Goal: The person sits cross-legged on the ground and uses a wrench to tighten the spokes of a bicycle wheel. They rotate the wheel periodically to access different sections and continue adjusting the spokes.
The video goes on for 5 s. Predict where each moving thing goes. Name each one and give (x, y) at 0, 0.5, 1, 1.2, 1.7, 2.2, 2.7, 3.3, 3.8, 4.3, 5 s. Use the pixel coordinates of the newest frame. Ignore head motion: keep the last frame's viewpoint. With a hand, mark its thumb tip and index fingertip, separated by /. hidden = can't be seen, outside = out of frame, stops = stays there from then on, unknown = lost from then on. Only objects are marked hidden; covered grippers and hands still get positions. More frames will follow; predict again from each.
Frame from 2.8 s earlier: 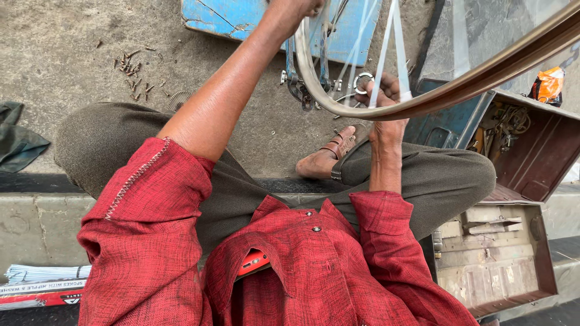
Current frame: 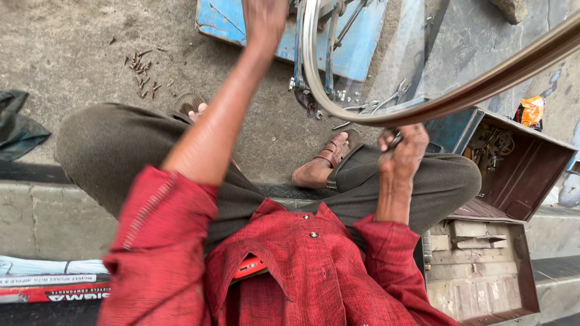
spoked metal bicycle wheel: hidden (411, 56) (413, 71) (414, 72) (415, 64) (411, 53) (411, 49) (409, 47) (411, 46) (410, 45) (408, 39)
small ring-shaped spoke wrench: (393, 139) hidden hidden hidden hidden (355, 127) (356, 127) (357, 128) (359, 126) stops
right hand: (397, 119)/(398, 116) (339, 121)/(336, 117) (333, 115)/(329, 118) (336, 116)/(331, 120) (335, 124)/(334, 113) (332, 112)/(341, 98) (333, 113)/(344, 93) (335, 114)/(348, 92) (337, 113)/(350, 91) (338, 112)/(351, 91) (339, 111)/(346, 94)

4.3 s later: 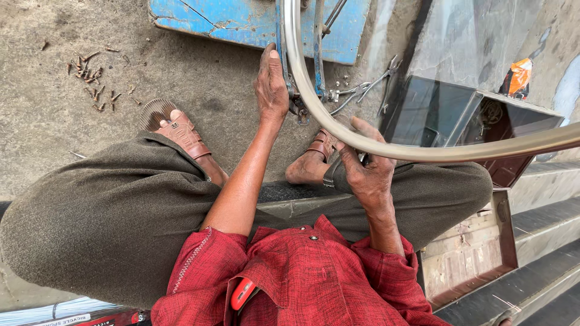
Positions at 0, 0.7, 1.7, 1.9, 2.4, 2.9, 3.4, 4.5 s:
spoked metal bicycle wheel: (421, 72) (421, 69) (421, 66) (422, 66) (420, 67) (422, 70) (422, 70) (434, 75)
small ring-shaped spoke wrench: (364, 158) (366, 158) (367, 157) (371, 159) (400, 166) (443, 175) hidden hidden
left hand: (274, 56)/(272, 45) (274, 56)/(272, 44) (274, 54)/(273, 41) (275, 53)/(273, 41) (275, 53)/(272, 41) (276, 53)/(272, 40) (276, 52)/(273, 39) (283, 48)/(272, 32)
right hand: (340, 143)/(355, 120) (342, 143)/(351, 126) (341, 140)/(355, 118) (344, 143)/(363, 118) (441, 148)/(456, 124) (482, 170)/(489, 124) (361, 137)/(361, 128) (435, 152)/(435, 144)

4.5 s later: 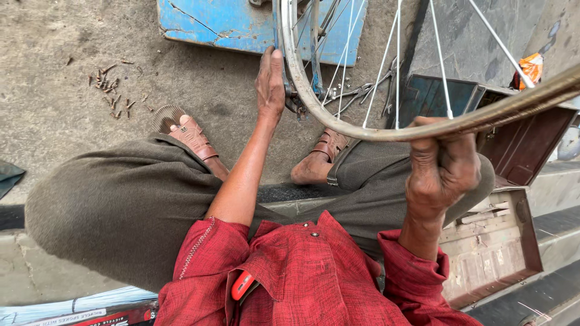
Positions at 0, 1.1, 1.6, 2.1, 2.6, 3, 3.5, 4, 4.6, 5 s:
spoked metal bicycle wheel: (412, 62) (408, 69) (404, 63) (403, 69) (406, 72) (402, 70) (401, 66) (402, 67) (406, 69) (409, 70)
small ring-shaped spoke wrench: hidden (347, 77) (336, 79) (325, 99) (333, 91) (337, 89) (329, 98) (323, 102) (325, 103) (324, 106)
left hand: (276, 55)/(266, 43) (332, 43)/(322, 46) (328, 62)/(330, 59) (322, 80)/(328, 79) (334, 73)/(325, 81) (336, 64)/(329, 72) (341, 70)/(336, 66) (329, 82)/(332, 76) (330, 82)/(328, 84) (338, 94)/(337, 94)
right hand: (422, 135)/(422, 128) (357, 78)/(362, 65) (343, 77)/(345, 66) (331, 98)/(334, 89) (346, 94)/(348, 79) (354, 87)/(353, 77) (340, 99)/(340, 87) (331, 99)/(333, 90) (339, 101)/(331, 93) (338, 100)/(327, 90)

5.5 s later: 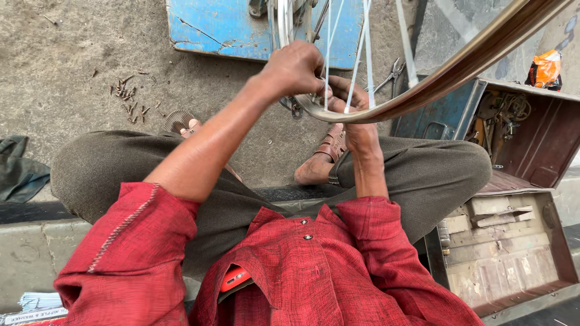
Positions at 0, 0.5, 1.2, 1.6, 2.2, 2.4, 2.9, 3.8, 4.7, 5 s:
spoked metal bicycle wheel: (394, 50) (390, 50) (390, 46) (390, 45) (399, 41) (397, 33) (413, 1) outside (393, 44) (392, 50)
small ring-shaped spoke wrench: (319, 97) (307, 82) (309, 82) (310, 83) (314, 84) (320, 94) (352, 102) (337, 106) (366, 101) (398, 127)
left hand: (325, 94)/(314, 81) (315, 38)/(301, 22) (350, 60)/(328, 24) (352, 62)/(330, 25) (349, 63)/(330, 33) (348, 53)/(334, 42) (346, 94)/(365, 78) (343, 102)/(353, 94) (345, 60)/(330, 40) (302, 19)/(295, 32)
right hand: (327, 98)/(329, 76) (308, 80)/(311, 62) (319, 77)/(318, 71) (317, 80)/(316, 72) (314, 89)/(318, 72) (328, 92)/(323, 71) (364, 109)/(362, 87) (351, 112)/(351, 90) (376, 99)/(370, 84) (420, 85)/(407, 87)

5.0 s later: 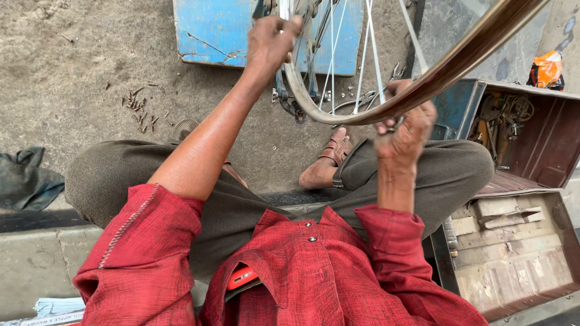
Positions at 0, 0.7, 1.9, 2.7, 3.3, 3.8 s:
spoked metal bicycle wheel: (385, 51) (389, 45) (395, 37) (377, 36) (400, 37) (396, 31)
left hand: (297, 25)/(291, 38) (265, 56)/(271, 80) (263, 54)/(269, 64) (264, 54)/(275, 66) (263, 53)/(273, 61) (263, 54)/(270, 58)
right hand: (412, 83)/(400, 86) (389, 113)/(385, 95) (317, 145)/(320, 135) (514, 23)/outside (314, 165)/(312, 159) (296, 165)/(296, 157)

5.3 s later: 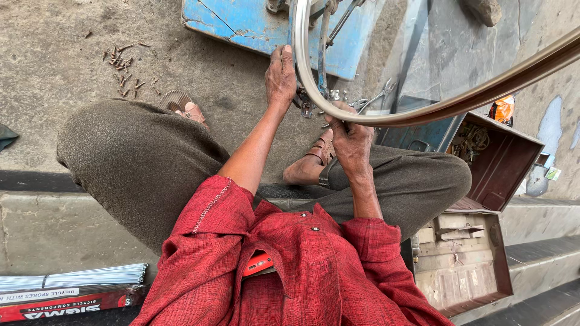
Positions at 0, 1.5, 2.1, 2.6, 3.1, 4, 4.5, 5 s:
right hand: (327, 115)/(333, 104) (327, 112)/(333, 101) (327, 111)/(333, 99) (325, 111)/(331, 99) (324, 109)/(327, 95) (412, 128)/(419, 117) (406, 119)/(420, 105) (435, 117)/(432, 102)

